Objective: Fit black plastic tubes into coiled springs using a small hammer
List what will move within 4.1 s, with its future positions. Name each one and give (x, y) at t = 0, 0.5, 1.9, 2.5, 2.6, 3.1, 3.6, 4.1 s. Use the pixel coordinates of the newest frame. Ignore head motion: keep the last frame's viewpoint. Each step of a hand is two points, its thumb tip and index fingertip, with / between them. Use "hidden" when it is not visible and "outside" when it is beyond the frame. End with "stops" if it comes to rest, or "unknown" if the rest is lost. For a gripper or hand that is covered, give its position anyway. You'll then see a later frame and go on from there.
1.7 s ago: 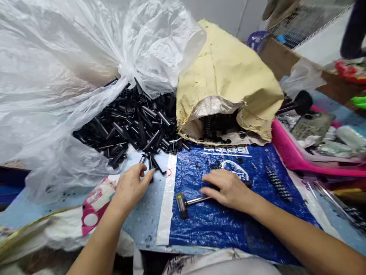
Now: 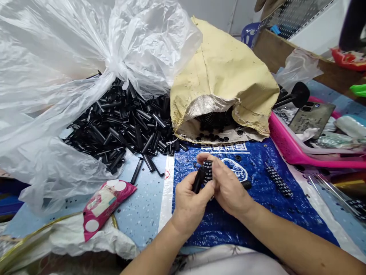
small hammer with black handle: (214, 195) (214, 195) (199, 214) (229, 183) stops
black plastic tube piece: (198, 180) (193, 182) (170, 204) hidden hidden hidden hidden hidden
black plastic tube piece: (137, 171) (137, 171) (137, 171) (139, 167) (142, 170) (145, 181) (175, 185) (194, 183)
black coil-like roll with white marks: (208, 174) (200, 196) (171, 206) hidden hidden hidden hidden hidden
black coil-like roll with white marks: hidden hidden hidden hidden hidden hidden (212, 179) (202, 179)
left hand: (215, 181)/(211, 184) (191, 177)/(200, 187) (180, 201)/(170, 198) (139, 168)/(136, 172) (141, 169)/(139, 174) (150, 175)/(147, 174) (180, 176)/(183, 179) (210, 184)/(206, 184)
right hand: (214, 164)/(201, 157) (200, 216)/(206, 176) (187, 223)/(185, 219) (213, 166)/(212, 164) (217, 144)/(212, 145) (200, 115)/(199, 110) (208, 157)/(199, 168) (208, 177)/(199, 157)

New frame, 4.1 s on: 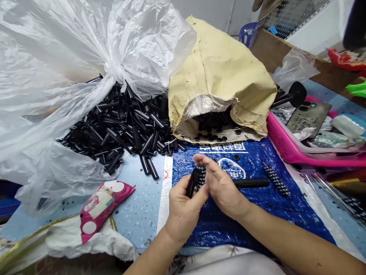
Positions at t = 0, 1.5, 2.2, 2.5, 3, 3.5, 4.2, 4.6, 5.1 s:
small hammer with black handle: (229, 184) (225, 187) (211, 217) (222, 193) stops
black plastic tube piece: (193, 183) (179, 194) (172, 201) hidden hidden hidden hidden hidden hidden
black plastic tube piece: (144, 164) (144, 164) (144, 164) (144, 164) (145, 159) (144, 172) (164, 172) (199, 178) (189, 181)
black coil-like roll with white marks: (201, 180) (180, 197) (173, 203) hidden hidden hidden hidden hidden hidden
black coil-like roll with white marks: hidden hidden hidden hidden hidden (203, 139) (230, 171) (218, 177) (201, 187)
left hand: (209, 184)/(205, 184) (186, 199)/(181, 198) (175, 211)/(166, 204) (136, 173)/(135, 180) (145, 172)/(139, 167) (143, 178)/(143, 170) (169, 172)/(167, 168) (211, 177)/(207, 177) (190, 176)/(198, 187)
right hand: (206, 178)/(197, 157) (220, 190)/(212, 186) (207, 219)/(202, 215) (210, 199)/(210, 191) (200, 123)/(199, 118) (203, 143)/(201, 135) (231, 150)/(219, 159) (221, 155)/(207, 161) (201, 211)/(207, 168)

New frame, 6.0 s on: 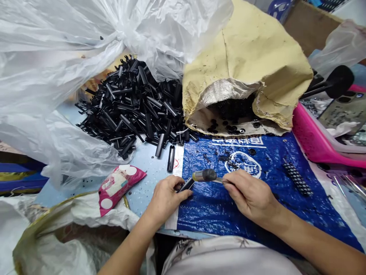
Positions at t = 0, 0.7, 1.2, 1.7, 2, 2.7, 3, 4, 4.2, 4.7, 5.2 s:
small hammer with black handle: (232, 182) (222, 199) (234, 183) (234, 183) (234, 183) (234, 183) (234, 183) (234, 183) (234, 183) (234, 183) (224, 183)
black plastic tube piece: (171, 158) (171, 158) (172, 153) (169, 150) (172, 160) (189, 178) (209, 165) (205, 173) (204, 176) (204, 183) (182, 188)
black coil-like roll with white marks: hidden hidden hidden hidden hidden (245, 135) (229, 165) (213, 175) (217, 181) (207, 184) (183, 190)
left hand: (190, 192)/(187, 189) (176, 201)/(169, 198) (175, 160)/(169, 166) (163, 157)/(157, 155) (166, 160)/(163, 158) (191, 169)/(190, 169) (220, 166)/(214, 168) (219, 178)/(214, 177) (201, 166)/(211, 177) (207, 175)/(206, 173) (193, 190)/(184, 187)
right hand: (227, 186)/(220, 182) (215, 204)/(209, 199) (242, 116)/(235, 113) (243, 98)/(250, 96) (255, 106)/(257, 102) (239, 136)/(241, 131) (221, 171)/(222, 165) (213, 208)/(221, 155) (212, 204)/(221, 161) (210, 205)/(216, 167) (215, 183)/(210, 179)

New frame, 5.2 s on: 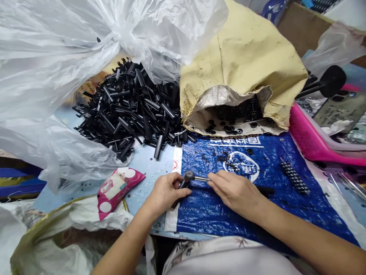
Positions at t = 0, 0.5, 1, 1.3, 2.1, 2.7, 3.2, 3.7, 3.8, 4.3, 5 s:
small hammer with black handle: (223, 183) (216, 202) (236, 187) stops
black plastic tube piece: (158, 147) (158, 147) (158, 147) (158, 147) (158, 139) (167, 156) (169, 167) (203, 173) (210, 169) (205, 174) (207, 183)
black coil-like roll with white marks: hidden hidden hidden hidden hidden hidden (265, 106) (242, 166) (239, 165) (217, 175) (213, 184)
left hand: (192, 190)/(183, 187) (185, 188)/(179, 184) (169, 187)/(163, 192) (168, 178)/(162, 186) (162, 139)/(156, 144) (171, 159)/(165, 158) (176, 162)/(169, 159) (212, 164)/(211, 171) (226, 168)/(221, 171) (215, 170)/(215, 176) (211, 172)/(213, 174)
right hand: (214, 183)/(209, 179) (202, 210)/(201, 207) (244, 129)/(241, 128) (254, 110)/(251, 113) (268, 150)/(268, 144) (252, 102)/(261, 100) (265, 102)/(268, 102) (243, 141)/(225, 146) (243, 143)/(224, 146) (216, 198)/(226, 157) (212, 216)/(219, 164)

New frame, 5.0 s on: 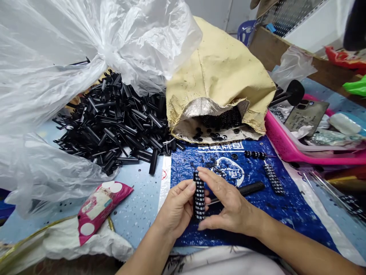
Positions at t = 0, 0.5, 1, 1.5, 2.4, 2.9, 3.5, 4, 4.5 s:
small hammer with black handle: (226, 197) (219, 186) (207, 210) (215, 196) (219, 191) stops
black plastic tube piece: (195, 195) (176, 193) (175, 198) hidden hidden hidden hidden hidden hidden
black plastic tube piece: (153, 161) (153, 161) (153, 161) (153, 161) (158, 171) (173, 184) (202, 176) (198, 186) (190, 189)
black coil-like roll with white marks: (200, 196) (177, 195) (176, 199) hidden hidden hidden hidden hidden hidden
black coil-like roll with white marks: hidden hidden hidden hidden (235, 112) (229, 165) (214, 168) (205, 193) (194, 189)
left hand: (198, 183)/(201, 185) (183, 198)/(179, 195) (185, 197)/(176, 193) (150, 168)/(145, 171) (156, 169)/(151, 168) (178, 171)/(177, 170) (219, 177)/(214, 178) (196, 173)/(202, 185) (194, 183)/(194, 177)
right hand: (201, 229)/(203, 175) (214, 191)/(206, 188) (191, 220)/(191, 220) (200, 194)/(201, 189) (227, 117)/(232, 115) (229, 147)/(219, 155) (223, 157)/(208, 152) (205, 208)/(210, 172) (204, 210)/(204, 174)

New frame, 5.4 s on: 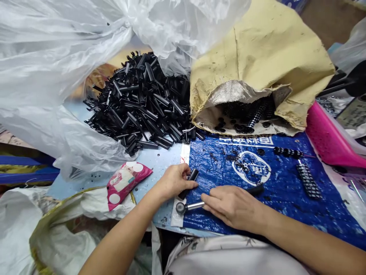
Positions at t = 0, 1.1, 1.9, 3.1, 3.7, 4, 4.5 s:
small hammer with black handle: (220, 200) (235, 187) (235, 187) (235, 187) (230, 180) (217, 196) (233, 192)
black plastic tube piece: hidden (179, 155) (201, 174) (210, 180) (193, 182) (187, 183) hidden
black coil-like roll with white marks: hidden (258, 108) (244, 165) (214, 181) (195, 183) (188, 184) hidden
left hand: (200, 183)/(191, 179) (185, 155)/(180, 162) (209, 164)/(208, 168) (214, 171)/(214, 169) unknown
right hand: (207, 205)/(204, 202) (248, 113)/(260, 110) (243, 141)/(225, 147) (217, 208)/(226, 163) (217, 179)/(212, 176) (207, 202)/(202, 198) (217, 199)/(218, 194)

